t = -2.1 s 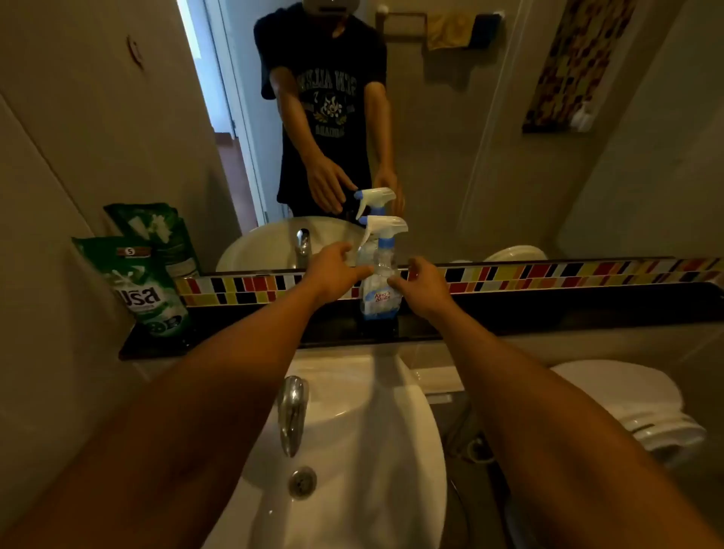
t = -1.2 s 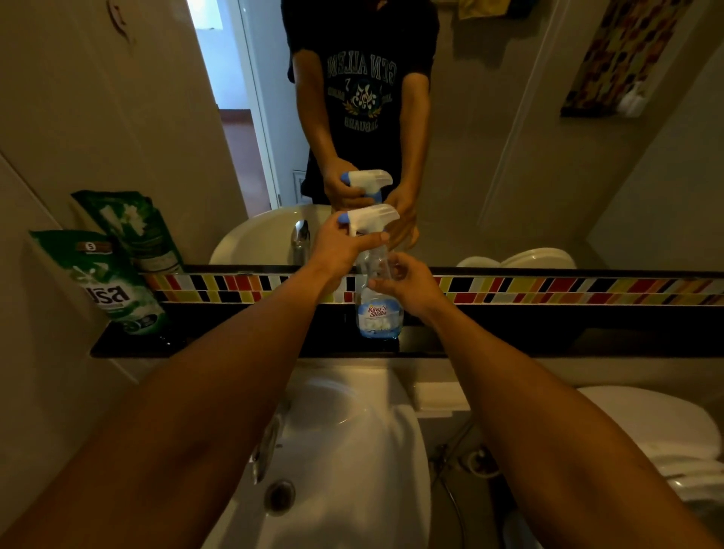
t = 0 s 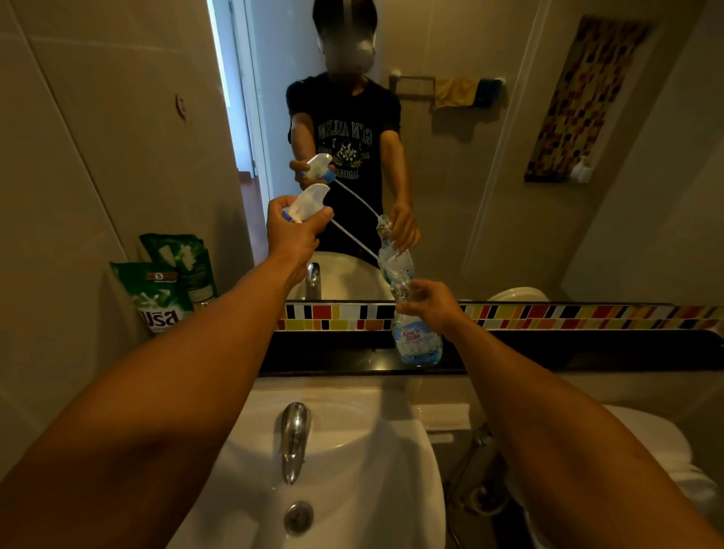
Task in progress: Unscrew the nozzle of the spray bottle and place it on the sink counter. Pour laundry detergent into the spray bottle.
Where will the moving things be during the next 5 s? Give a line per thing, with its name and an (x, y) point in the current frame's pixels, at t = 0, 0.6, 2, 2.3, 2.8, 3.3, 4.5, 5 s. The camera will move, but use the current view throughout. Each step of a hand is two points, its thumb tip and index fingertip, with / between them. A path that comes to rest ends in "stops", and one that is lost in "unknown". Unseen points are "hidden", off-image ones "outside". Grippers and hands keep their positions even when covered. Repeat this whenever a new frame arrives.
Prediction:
white and blue spray nozzle: (309, 204) (287, 194) (260, 187) (261, 228) (290, 300) (299, 326) (307, 347) (307, 347)
clear spray bottle with blue label: (415, 331) (410, 328) (416, 322) (404, 318) (373, 326) (350, 326) (339, 322) (334, 316)
left hand: (329, 211)/(302, 201) (310, 201)/(284, 191) (279, 191)/(251, 185) (273, 227)/(253, 226) (290, 299)/(288, 299) (291, 333)/(290, 339) (278, 339)/(269, 326) (195, 336)/(184, 319)
right hand: (398, 311)/(407, 287) (394, 306)/(401, 285) (401, 299)/(407, 282) (396, 299)/(403, 284) (369, 302)/(374, 292) (346, 308)/(351, 290) (338, 306)/(350, 292) (252, 337)/(259, 310)

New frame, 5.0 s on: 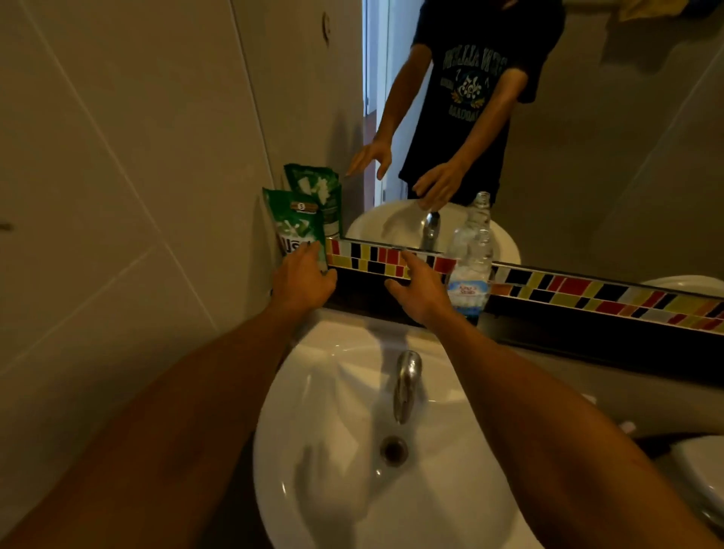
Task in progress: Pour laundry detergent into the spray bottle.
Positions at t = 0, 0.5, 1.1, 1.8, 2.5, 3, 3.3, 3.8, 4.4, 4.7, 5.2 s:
green detergent pouch: (297, 232) (297, 235) (304, 239) (351, 229) (412, 207) (423, 221) (428, 234) (431, 247) stops
left hand: (336, 269)/(325, 252) (296, 247)/(285, 225) (282, 237)/(293, 237) (319, 222)/(326, 220) (383, 176)/(384, 174) (405, 182)/(408, 179) (417, 194)/(418, 188) (423, 207)/(427, 201) (425, 208)/(430, 198) (427, 204)/(432, 194) (429, 203)/(436, 192)
right hand: (387, 281)/(395, 254) (332, 252)/(342, 234) (327, 243)/(323, 246) (376, 236)/(375, 242) (440, 223)/(435, 230) (455, 242)/(452, 246) (456, 255)/(456, 258) (457, 269)/(459, 269) (456, 268)/(461, 261) stops

